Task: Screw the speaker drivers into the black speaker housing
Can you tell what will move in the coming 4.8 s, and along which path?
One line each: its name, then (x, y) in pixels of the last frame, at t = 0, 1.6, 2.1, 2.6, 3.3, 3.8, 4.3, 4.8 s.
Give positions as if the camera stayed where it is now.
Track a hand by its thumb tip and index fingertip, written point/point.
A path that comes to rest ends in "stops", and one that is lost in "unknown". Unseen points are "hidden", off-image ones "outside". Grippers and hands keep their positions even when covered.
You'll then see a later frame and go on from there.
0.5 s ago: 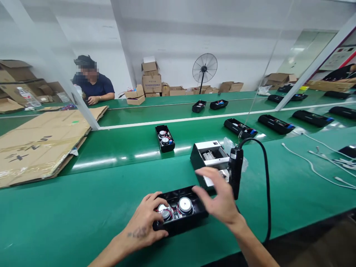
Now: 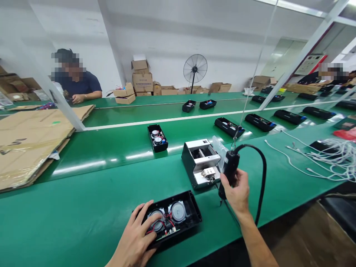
black electric screwdriver: (229, 174) hidden hidden hidden (238, 174) (219, 193) (213, 196) (217, 197)
black speaker housing with two drivers: (169, 219) (168, 211) (171, 208) (167, 209) (160, 209) stops
left hand: (160, 239)/(154, 239) (165, 223)/(171, 213) (165, 222)/(173, 211) (163, 222)/(161, 222) (174, 222)/(171, 212) (172, 219)/(172, 216) stops

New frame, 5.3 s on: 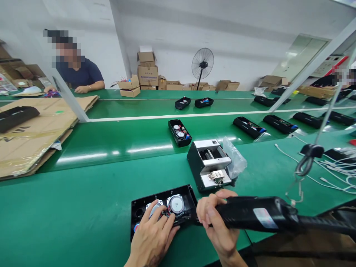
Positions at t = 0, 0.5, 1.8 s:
black electric screwdriver: (248, 214) (284, 228) (277, 238)
right hand: (209, 204)/(216, 197) (237, 206)/(248, 198) (260, 224)/(262, 208)

